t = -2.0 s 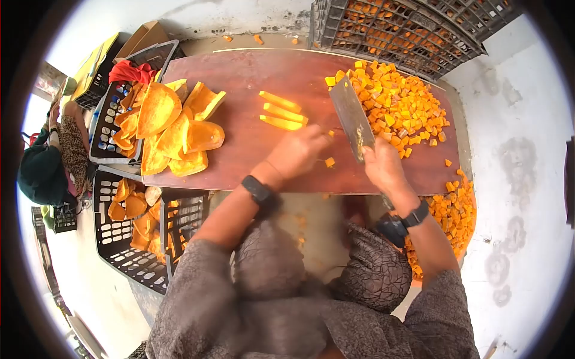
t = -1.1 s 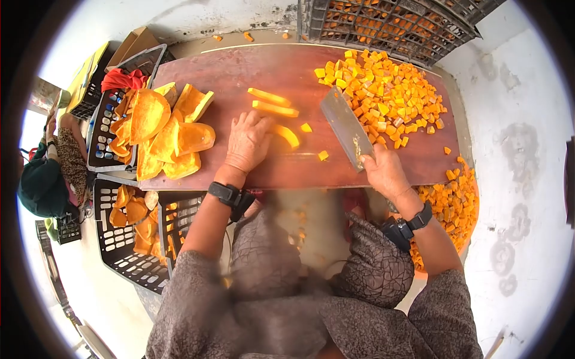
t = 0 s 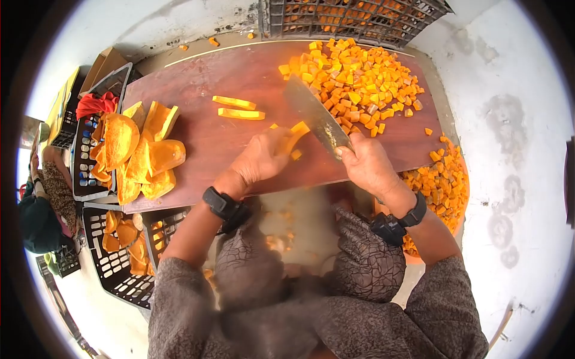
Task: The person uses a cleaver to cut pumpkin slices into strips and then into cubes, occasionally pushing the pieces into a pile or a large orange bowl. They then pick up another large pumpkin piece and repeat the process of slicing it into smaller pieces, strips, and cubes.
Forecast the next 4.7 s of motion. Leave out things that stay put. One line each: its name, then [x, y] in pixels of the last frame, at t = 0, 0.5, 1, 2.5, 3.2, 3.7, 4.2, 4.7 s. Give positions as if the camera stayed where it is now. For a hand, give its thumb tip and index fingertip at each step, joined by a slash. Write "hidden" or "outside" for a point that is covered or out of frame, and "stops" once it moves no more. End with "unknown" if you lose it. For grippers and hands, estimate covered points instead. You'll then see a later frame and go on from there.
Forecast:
steel cleaver: [318, 117] [317, 114] [316, 121] [300, 107] [307, 89] [303, 95] [298, 111] [300, 122]
left hand: [282, 151]/[293, 133] [289, 147]/[291, 132] [294, 151]/[288, 142] [295, 152]/[296, 144] [292, 149]/[291, 145] [293, 149]/[292, 144] [293, 150]/[294, 143] [236, 124]/[237, 108]
right hand: [340, 149]/[352, 147] [338, 147]/[349, 145] [340, 153]/[352, 152] [319, 140]/[327, 139] [320, 121]/[329, 122] [317, 126]/[325, 125] [313, 140]/[325, 139] [323, 154]/[333, 151]

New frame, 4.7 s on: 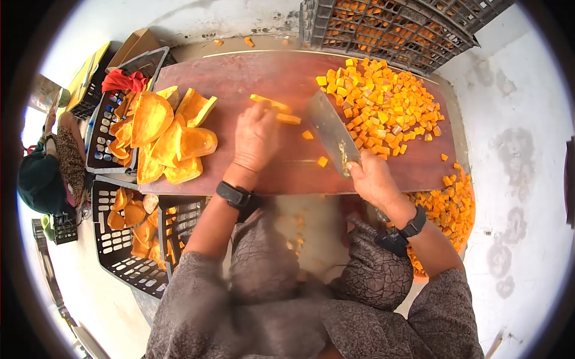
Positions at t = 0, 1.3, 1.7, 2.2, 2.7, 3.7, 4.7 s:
steel cleaver: [333, 132] [351, 120] [347, 127] [339, 111] [335, 106] [321, 110] [338, 112]
pumpkin strip: [281, 118] [328, 145] [323, 147] [323, 147] [322, 148] [319, 149] [327, 140]
small pumpkin cube: [307, 136] [307, 136] [307, 136] [307, 136] [307, 136] [307, 136] [337, 151]
left hand: [275, 124]/[279, 109] [315, 153]/[320, 145] [309, 156]/[311, 148] [309, 154]/[312, 147] [314, 155]/[314, 150] [313, 152]/[311, 147] [315, 148]/[313, 143]
right hand: [351, 165]/[359, 163] [368, 155]/[375, 156] [363, 164]/[373, 164] [349, 143]/[357, 145] [345, 137]/[352, 137] [333, 143]/[342, 142] [347, 141]/[354, 141]

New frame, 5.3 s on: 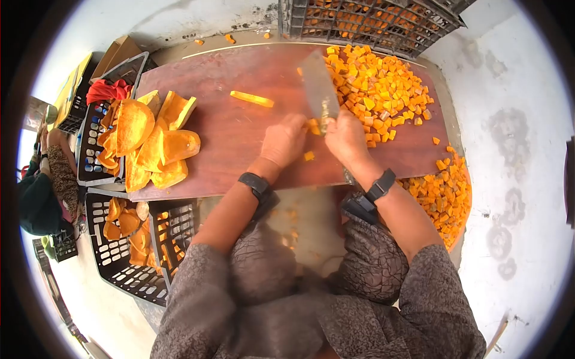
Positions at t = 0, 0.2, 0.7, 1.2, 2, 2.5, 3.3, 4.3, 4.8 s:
steel cleaver: [320, 90] [336, 88] [322, 103] [311, 91] [341, 109] [326, 114] [312, 115] [313, 106] [305, 102]
pumpkin strip: [252, 99] [252, 99] [252, 99] [252, 99] [283, 117] [299, 127] [297, 130] [296, 134] [291, 134]
left hand: [304, 131]/[305, 126] [307, 131]/[308, 125] [310, 132]/[309, 126] [311, 132]/[312, 129] [265, 123]/[273, 111] [290, 142]/[291, 131] [285, 142]/[290, 134] [287, 141]/[286, 138] [284, 139]/[283, 134]
right hand: [326, 121]/[333, 122] [338, 119]/[346, 123] [336, 139]/[346, 139] [326, 123]/[335, 122] [354, 139]/[363, 140] [346, 149]/[356, 146] [334, 150]/[342, 148] [327, 137]/[337, 136] [319, 134]/[329, 133]

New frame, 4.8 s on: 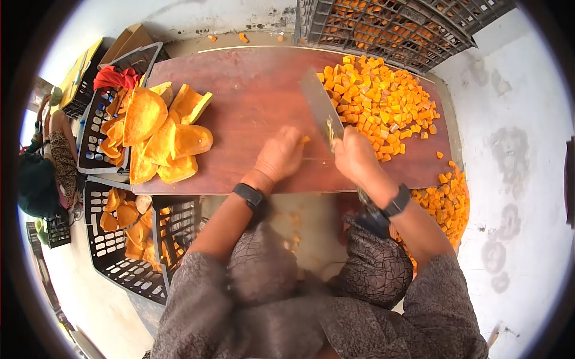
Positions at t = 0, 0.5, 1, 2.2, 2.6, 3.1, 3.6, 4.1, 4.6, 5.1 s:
steel cleaver: [323, 109] [318, 120] [313, 127] [388, 109] [396, 94] [342, 117] [334, 124] [326, 123] [331, 121] [336, 120]
large curved pumpkin piece: [192, 140] [192, 140] [192, 140] [192, 140] [192, 140] [192, 140] [192, 142] [187, 142] [248, 143] [262, 146]
left hand: [299, 144]/[297, 139] [299, 146]/[300, 140] [298, 146]/[301, 142] [273, 153]/[276, 142] [315, 146]/[329, 130] [200, 154]/[202, 132] [175, 138]/[170, 121] [173, 141]/[167, 136] [227, 142]/[223, 139] [244, 151]/[244, 134]
right hand: [334, 141]/[343, 141] [337, 157]/[342, 157] [330, 163]/[336, 163] [396, 134]/[401, 131] [399, 119]/[393, 125] [359, 139]/[358, 147] [347, 148]/[356, 153] [344, 150]/[355, 155] [348, 149]/[355, 151] [350, 148]/[355, 150]

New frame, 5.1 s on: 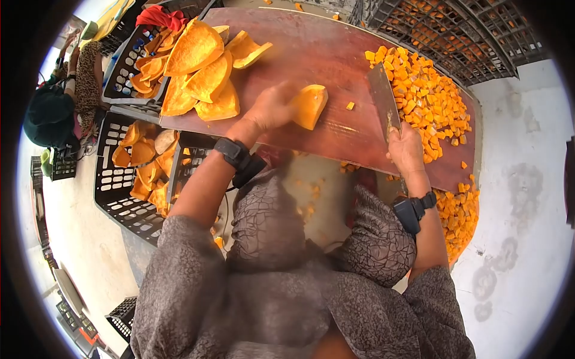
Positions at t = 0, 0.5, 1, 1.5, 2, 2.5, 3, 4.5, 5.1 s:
steel cleaver: [384, 101] [389, 102] [386, 101] [383, 101] [359, 95] [356, 100] [353, 101] [342, 89] [347, 97]
small pumpkin cube: [350, 106] [350, 106] [350, 106] [350, 106] [379, 88] stops
left hand: [292, 106]/[295, 90] [293, 118]/[294, 94] [292, 131]/[299, 97] [298, 132]/[310, 87] [306, 123]/[304, 89] [296, 115]/[293, 105] [295, 114]/[295, 95] [299, 124]/[302, 111] [317, 126]/[315, 89]
right hand: [391, 129]/[394, 133] [394, 129]/[400, 126] [393, 127]/[397, 127] [393, 126]/[398, 127] [375, 121]/[378, 120] [370, 128]/[376, 129] [370, 128]/[376, 129] [359, 115]/[366, 123] [362, 125]/[368, 132]

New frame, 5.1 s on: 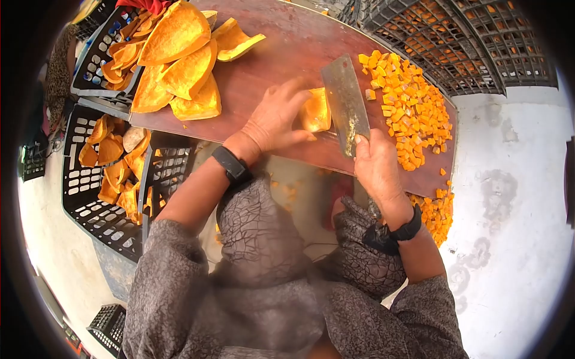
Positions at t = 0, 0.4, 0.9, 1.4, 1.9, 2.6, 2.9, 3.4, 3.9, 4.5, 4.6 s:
steel cleaver: [346, 105] [342, 107] [343, 109] [342, 109] [340, 111] [332, 102] [331, 100] [330, 98] [331, 102] [329, 96] [328, 95]
left hand: [309, 132]/[311, 92] [312, 133]/[313, 92] [312, 133]/[310, 94] [304, 113]/[305, 93] [305, 113]/[307, 102] [306, 114]/[310, 104] [305, 110]/[308, 101] [304, 109]/[307, 102] [303, 110]/[309, 100] [309, 109]/[312, 100] [308, 109]/[311, 100]
right hand: [360, 137]/[365, 143] [356, 141]/[362, 147] [359, 143]/[364, 148] [360, 144]/[364, 148] [358, 147]/[364, 151] [349, 135]/[357, 137] [349, 134]/[357, 135] [345, 134]/[354, 137] [351, 140]/[354, 125] [352, 132]/[355, 133] [347, 132]/[355, 132]

